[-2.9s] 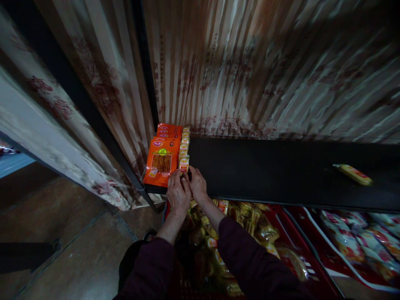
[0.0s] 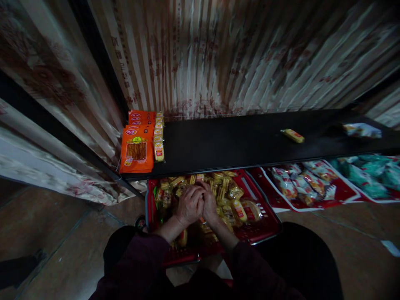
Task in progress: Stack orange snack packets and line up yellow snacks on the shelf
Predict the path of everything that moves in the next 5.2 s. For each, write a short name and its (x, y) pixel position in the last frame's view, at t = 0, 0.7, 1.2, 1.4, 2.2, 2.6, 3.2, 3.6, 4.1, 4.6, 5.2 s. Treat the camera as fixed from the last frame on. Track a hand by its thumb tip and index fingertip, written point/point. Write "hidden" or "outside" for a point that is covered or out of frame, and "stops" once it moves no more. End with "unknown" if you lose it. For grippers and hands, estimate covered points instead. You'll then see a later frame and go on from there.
small yellow snack packet with red label: (200, 178) (200, 178) (200, 180) (200, 179) (200, 179) (200, 180) (203, 187) (202, 195) (209, 200) (211, 205) (212, 207)
left hand: (200, 197)/(207, 193) (199, 190)/(200, 184) (199, 189)/(200, 184) (199, 189)/(200, 184) (198, 187)/(201, 183) (198, 187)/(201, 183) (198, 194)/(201, 190) (198, 204)/(199, 198) unknown
right hand: (200, 192)/(195, 181) (205, 189)/(203, 180) (202, 186)/(202, 177) (202, 185)/(201, 177) (202, 184)/(201, 176) (203, 185)/(203, 178) (208, 196)/(206, 187) (208, 203)/(205, 193) (217, 211)/(214, 200) (220, 217)/(216, 202) (217, 222)/(213, 206)

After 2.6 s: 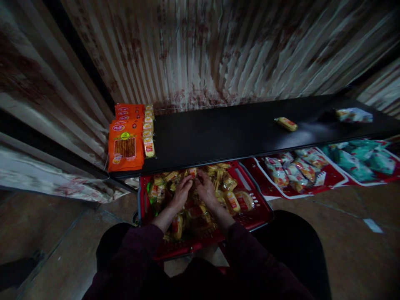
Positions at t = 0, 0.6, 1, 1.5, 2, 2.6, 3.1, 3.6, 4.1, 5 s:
small yellow snack packet with red label: (193, 173) (195, 180) (194, 188) (200, 193) (202, 197) (203, 200) (200, 199) (201, 201) (199, 201) (202, 206)
left hand: (190, 181)/(194, 176) (191, 188)/(193, 183) (190, 198)/(191, 192) unknown
right hand: (196, 179)/(196, 171) (201, 189)/(199, 180) (200, 197)/(197, 187) (208, 205)/(206, 194) (211, 210)/(208, 195) (208, 216)/(204, 200) (208, 214)/(205, 199) (214, 215)/(210, 199) stops

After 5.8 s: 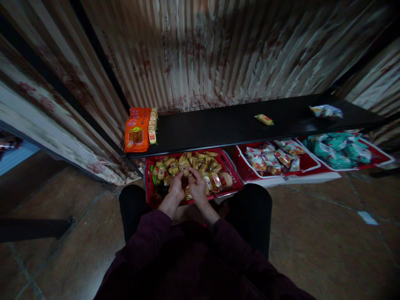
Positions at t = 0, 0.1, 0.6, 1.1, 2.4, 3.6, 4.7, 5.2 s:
small yellow snack packet with red label: (186, 172) (186, 171) (186, 167) (187, 170) (170, 158) (155, 139) stops
left hand: (184, 172)/(184, 171) (184, 172)/(183, 171) (184, 173)/(183, 167) (188, 177)/(187, 169) (171, 164)/(169, 156) (153, 146)/(151, 139) stops
right hand: (191, 176)/(186, 168) (190, 176)/(186, 169) (189, 174)/(187, 170) (188, 175)/(187, 170) (173, 162)/(173, 158) (158, 144)/(157, 139) stops

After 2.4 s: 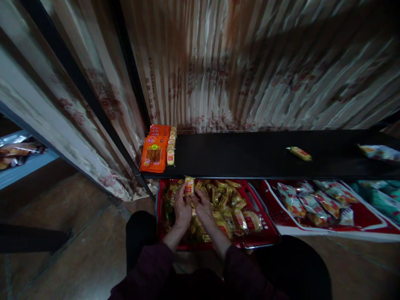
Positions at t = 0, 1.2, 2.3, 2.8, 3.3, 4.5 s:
small yellow snack packet with red label: (189, 187) (173, 162) (170, 162) (171, 161) stops
left hand: (190, 195)/(188, 186) (170, 170)/(170, 161) (171, 169)/(170, 161) (171, 169)/(170, 160) (170, 167)/(167, 159) (171, 163)/(166, 155)
right hand: (192, 193)/(191, 187) (176, 167)/(175, 161) (174, 166)/(173, 161) (174, 165)/(174, 160) (174, 164)/(173, 160) (174, 161)/(173, 157)

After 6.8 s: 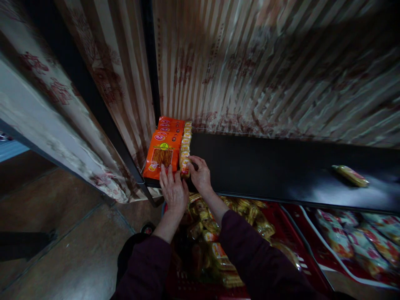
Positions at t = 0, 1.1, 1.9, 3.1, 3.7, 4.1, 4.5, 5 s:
left hand: (182, 181)/(180, 172) (182, 179)/(180, 169) (211, 213)/(221, 208) (219, 219)/(221, 204) (220, 225)/(221, 205) (212, 217)/(217, 209) (205, 212)/(207, 202) (206, 213)/(208, 202)
right hand: (189, 163)/(187, 158) (189, 173)/(191, 163) (213, 208)/(208, 191) unknown

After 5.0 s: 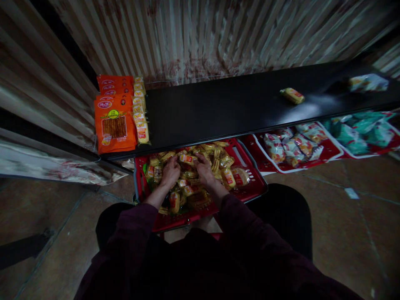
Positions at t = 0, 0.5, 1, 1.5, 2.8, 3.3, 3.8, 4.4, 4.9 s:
small yellow snack packet with red label: (188, 158) (185, 160) (184, 159) (186, 163) (185, 163) (182, 165) (181, 165) (184, 162) (188, 162)
left hand: (178, 166)/(179, 156) (180, 166)/(179, 155) (182, 168)/(183, 160) (183, 169)/(185, 161) (183, 167)/(183, 163) (178, 166)/(179, 164) (179, 165)/(180, 166) (182, 166)/(181, 160) (184, 168)/(184, 161)
right hand: (194, 159)/(195, 154) (187, 165)/(187, 159) (188, 166)/(187, 155) (194, 168)/(191, 157) (191, 169)/(189, 162) (190, 169)/(188, 162) (189, 168)/(186, 161) (187, 170)/(186, 163) (187, 169)/(188, 159)

